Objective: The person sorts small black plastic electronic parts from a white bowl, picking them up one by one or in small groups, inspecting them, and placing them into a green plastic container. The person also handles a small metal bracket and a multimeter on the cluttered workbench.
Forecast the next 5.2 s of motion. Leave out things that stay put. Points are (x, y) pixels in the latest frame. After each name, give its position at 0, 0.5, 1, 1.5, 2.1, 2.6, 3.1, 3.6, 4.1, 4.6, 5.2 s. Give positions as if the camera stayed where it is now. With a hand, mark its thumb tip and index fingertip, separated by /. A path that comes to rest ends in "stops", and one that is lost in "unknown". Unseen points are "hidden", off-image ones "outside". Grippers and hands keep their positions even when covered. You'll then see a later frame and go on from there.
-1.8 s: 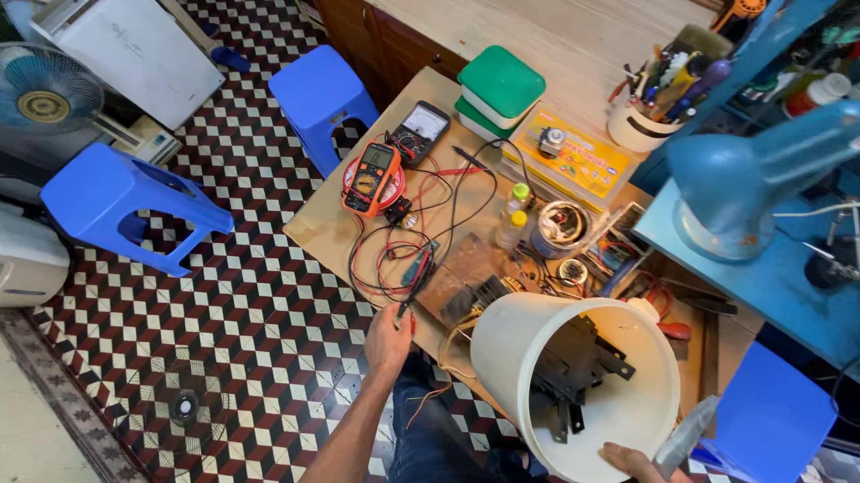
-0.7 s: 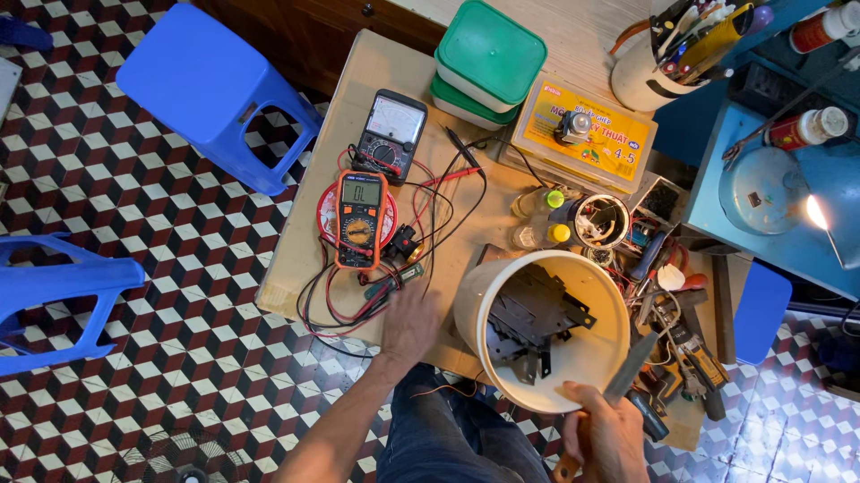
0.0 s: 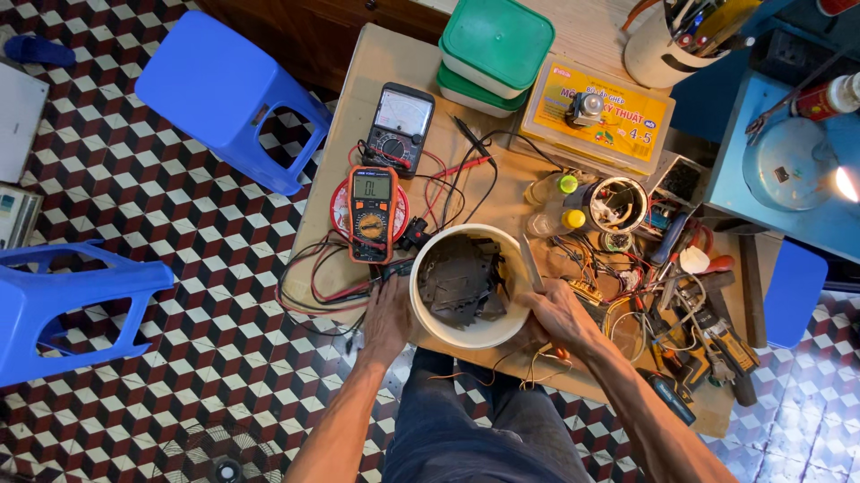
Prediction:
white plastic bucket: (470, 286) (457, 275) (462, 277) (457, 274) (455, 276) (454, 277) (455, 268) (461, 281) (501, 259) (493, 231) (509, 187)
knife with wooden handle: (535, 275) (542, 252) (604, 283) (569, 298) (564, 312) hidden hidden hidden hidden hidden hidden
teal tester with red and black leads: (392, 270) (424, 305) stops
stack of dark metal plates: hidden hidden hidden hidden hidden hidden (446, 242) (432, 266) (469, 238) (467, 207) (493, 160)
left hand: (406, 305)/(403, 275) (447, 321)/(432, 313) (481, 296)/(435, 243) (466, 285)/(441, 242) (457, 285)/(426, 242) (463, 281)/(429, 244) (456, 267)/(440, 251) (434, 278)/(415, 261) (471, 247)/(458, 235) (465, 215)/(451, 191) (492, 170)/(489, 151)
right hand: (520, 295)/(517, 313) (503, 260)/(508, 275) (512, 263)/(507, 266) (501, 294)/(504, 296) (498, 296)/(501, 297) (499, 296)/(506, 312) (503, 286)/(507, 301) (509, 296)/(515, 314) (551, 286)/(542, 293) (546, 263)/(533, 272) (536, 239)/(526, 249)

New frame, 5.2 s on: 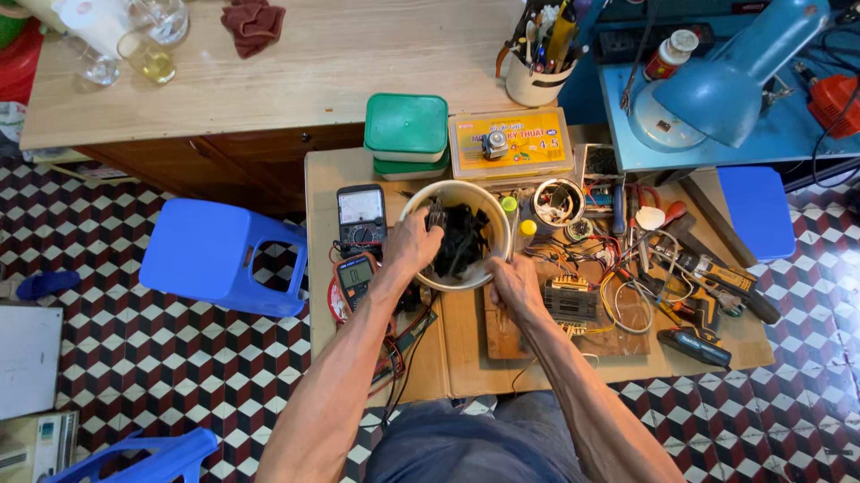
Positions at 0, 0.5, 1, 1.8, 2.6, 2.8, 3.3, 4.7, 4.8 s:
white plastic bucket: (454, 235) (449, 247) (447, 254) stops
knife with wooden handle: hidden hidden (441, 244) hidden (490, 286) stops
stack of dark metal plates: (434, 220) (420, 242) (401, 250) (378, 247) (380, 265) (379, 267) (385, 258) (408, 251) (403, 254)
dark E-shaped metal plate: hidden hidden hidden hidden hidden (427, 270) (474, 236) (412, 247) (407, 250)
left hand: (436, 228)/(429, 214) (421, 242)/(407, 231) (397, 249)/(394, 241) (373, 249)/(370, 246) (375, 265)/(368, 264) (374, 270)/(364, 270) (379, 257)/(367, 242) (397, 260)/(403, 254) (397, 259)/(401, 251)
right hand: (492, 264)/(489, 275) (483, 257)/(485, 271) (465, 258)/(468, 249) (460, 238)/(460, 245) (441, 282)/(441, 261) (439, 277)/(440, 274) (500, 229)/(495, 226) (424, 295)/(406, 268) (431, 287)/(413, 262)

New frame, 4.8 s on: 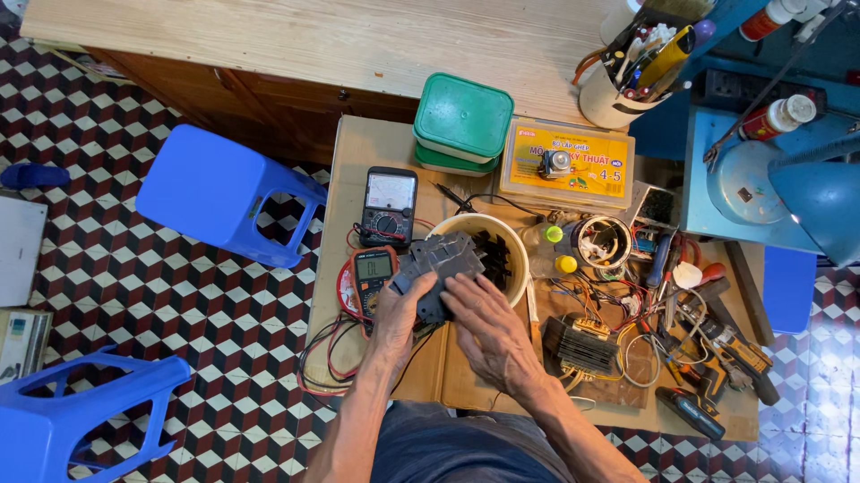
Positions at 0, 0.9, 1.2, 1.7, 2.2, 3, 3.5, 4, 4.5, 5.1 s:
stack of dark metal plates: (438, 272) (375, 292) (378, 275) (382, 273) (376, 284) (380, 282) (390, 271) (367, 290) (369, 289) (399, 271)
small dark metal bracket: hidden (475, 245) (535, 273) hidden hidden hidden hidden hidden hidden hidden
small dark metal bracket: hidden hidden hidden hidden (458, 268) (485, 253) (538, 306) hidden hidden hidden
bunch of black metal plates: hidden hidden hidden hidden hidden hidden hidden (451, 265) (460, 266) (515, 269)
left hand: (429, 275)/(433, 263) (364, 296)/(368, 285) (368, 277)/(370, 266) (374, 279)/(370, 265) (367, 288)/(367, 276) (370, 284)/(368, 270) (381, 276)/(380, 263) (358, 294)/(358, 283) (360, 291)/(360, 279) (391, 273)/(388, 261)
right hand: (464, 320)/(451, 289) (473, 246)/(465, 247) (546, 291)/(540, 285) (486, 281)/(486, 278) (477, 280)/(462, 263) (495, 251)/(494, 263) (542, 304)/(551, 304) (478, 284)/(461, 254) (482, 268)/(488, 267) (526, 281)/(529, 286)

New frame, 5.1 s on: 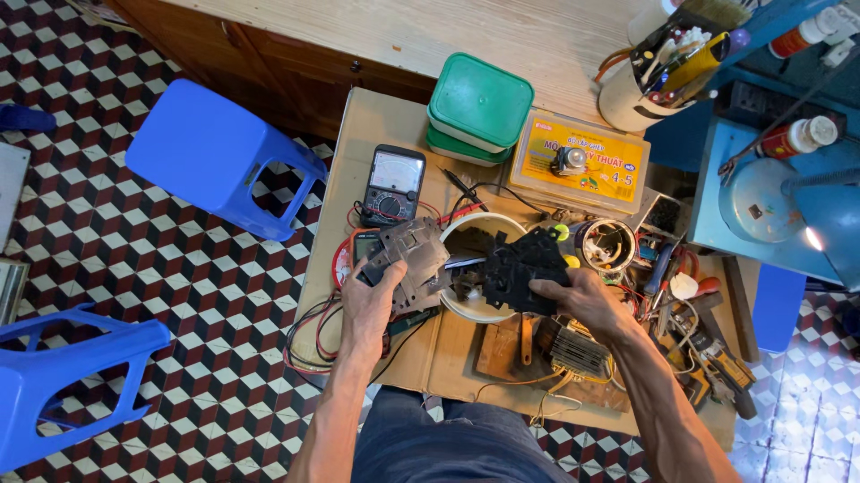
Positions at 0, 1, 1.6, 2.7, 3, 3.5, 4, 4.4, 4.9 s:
stack of dark metal plates: (408, 263) (443, 274) (487, 270) (511, 295) (503, 283) (462, 267) (407, 260) (419, 266) (406, 259)
bunch of black metal plates: (525, 271) (569, 332) (515, 272) (520, 305) (510, 294) (464, 269) (410, 260) (419, 266) (406, 259)
dark E-shaped metal plate: hidden hidden hidden (525, 331) (519, 320) (535, 306) (541, 244) (444, 246) (401, 248)
left hand: (401, 264)/(398, 252) (437, 276)/(435, 260) (454, 268)/(476, 264) (468, 269)/(492, 263) (475, 278)/(485, 265) (434, 264)/(443, 254) (372, 262)/(387, 246) (378, 260)/(398, 248) (375, 264)/(380, 245)
right hand: (536, 285)/(537, 290) (584, 349)/(573, 351) (527, 286)/(519, 287) (540, 326)/(547, 335) (538, 315)/(534, 316) (565, 305)/(554, 308) (566, 250)/(550, 247) (459, 239)/(464, 220) (490, 251)/(493, 256)

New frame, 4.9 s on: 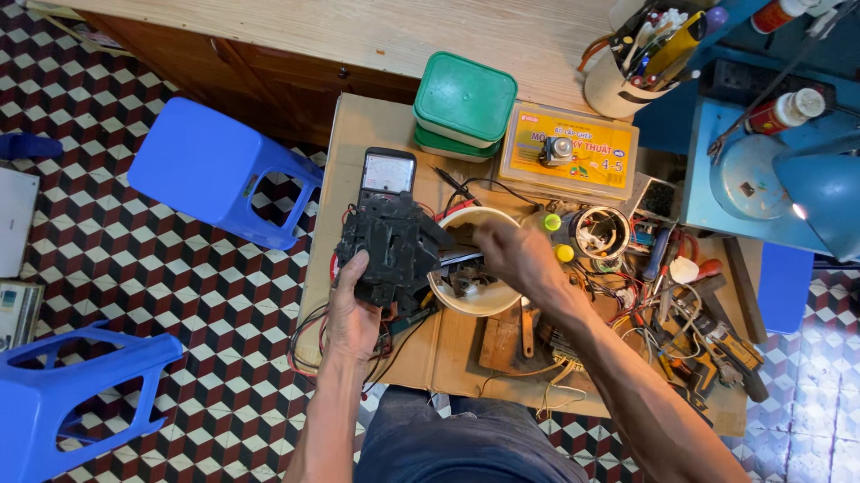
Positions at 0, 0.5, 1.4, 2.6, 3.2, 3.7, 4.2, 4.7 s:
stack of dark metal plates: (392, 252) (378, 274) (398, 251) (384, 265) (376, 264) (382, 260) (388, 260) (398, 256)
bunch of black metal plates: (392, 252) (378, 274) (398, 251) (384, 265) (376, 264) (382, 260) (388, 260) (398, 256)
small shiny metal bracket: (460, 258) (461, 255) (532, 297) hidden hidden hidden hidden hidden
black E-shaped plate with crossbar: hidden hidden hidden hidden (456, 266) (466, 254) (494, 257) (514, 228)
left hand: (361, 260)/(366, 240) (344, 285)/(353, 269) (364, 256)/(378, 239) (350, 272)/(359, 257) (346, 270)/(353, 257) (350, 269)/(357, 255) (355, 262)/(365, 249) (367, 263)/(378, 249)
right hand: (478, 239)/(483, 243) (466, 285)/(459, 279) (544, 294)/(546, 306) (484, 263)/(478, 250) (477, 270)/(467, 265) (477, 254)/(478, 250) (502, 263)/(490, 252) (541, 238)/(523, 217)

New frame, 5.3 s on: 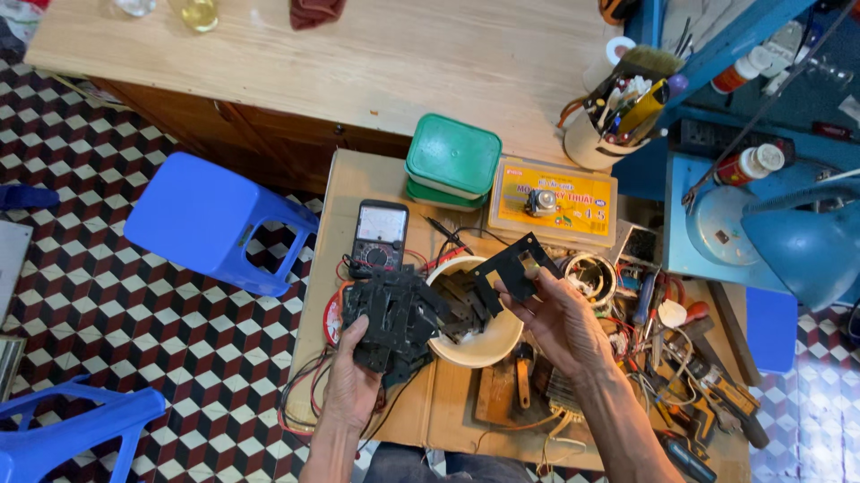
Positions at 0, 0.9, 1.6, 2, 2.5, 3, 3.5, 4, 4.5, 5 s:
stack of dark metal plates: (394, 318) (367, 319) (371, 319) (367, 312) (360, 318) (370, 322) (370, 318) (366, 319) (372, 323) (373, 324)
bunch of black metal plates: (394, 318) (367, 319) (371, 319) (367, 312) (360, 318) (370, 322) (370, 318) (366, 319) (372, 323) (373, 324)
black E-shaped plate with crossbar: (515, 274) (459, 165) (476, 165) (468, 168) stops
brass-colored square metal frame bracket: hidden hidden hidden hidden (467, 326) (461, 334) (489, 319) (511, 324) (458, 319) (466, 319)
left hand: (362, 323)/(371, 307) (329, 321)/(339, 313) (335, 316)/(346, 310) (331, 312)/(342, 307) (320, 320)/(331, 314) (333, 322)/(346, 316) (335, 319)/(344, 313) (329, 319)/(341, 310) (336, 323)/(347, 316) (341, 325)/(350, 316)
right hand: (545, 270)/(524, 265) (483, 159)/(468, 174) (505, 162)/(487, 175) (499, 232)/(495, 245) (442, 340)/(443, 340) (466, 327)/(466, 340) (528, 308)/(532, 324) (531, 313)/(527, 327) (460, 304)/(460, 314) (444, 342)/(450, 340)

